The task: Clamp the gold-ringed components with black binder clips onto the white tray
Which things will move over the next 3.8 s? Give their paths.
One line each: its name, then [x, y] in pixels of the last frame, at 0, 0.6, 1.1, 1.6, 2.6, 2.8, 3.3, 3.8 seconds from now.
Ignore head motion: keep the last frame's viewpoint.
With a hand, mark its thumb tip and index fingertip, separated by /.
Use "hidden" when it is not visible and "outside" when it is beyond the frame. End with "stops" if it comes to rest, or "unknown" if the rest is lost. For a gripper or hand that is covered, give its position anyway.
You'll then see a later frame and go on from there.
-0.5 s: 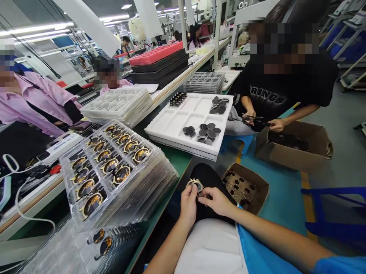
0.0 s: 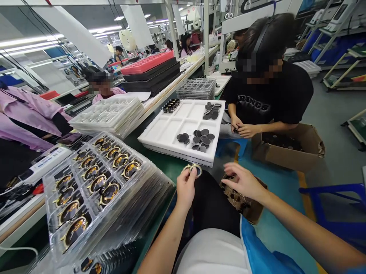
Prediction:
gold-ringed black round component: [193, 170] [180, 132] [173, 130] [44, 194] hidden hidden hidden hidden
gold-ringed black round component: hidden [193, 126] [196, 124] [194, 131] [188, 144] [188, 145] [187, 145] [185, 140]
clear plastic compartment tray: [106, 110] [106, 110] [106, 110] [106, 110] [104, 109] [105, 107] [86, 82] [91, 176]
left hand: [195, 168]/[198, 175] [185, 133]/[178, 127] [176, 124]/[176, 124] [37, 177]/[54, 176] [111, 127]/[115, 118] [111, 128]/[112, 114] [78, 94]/[74, 97] [74, 252]/[76, 228]
right hand: [224, 180]/[225, 173] [187, 129]/[191, 126] [191, 124]/[195, 123] unknown

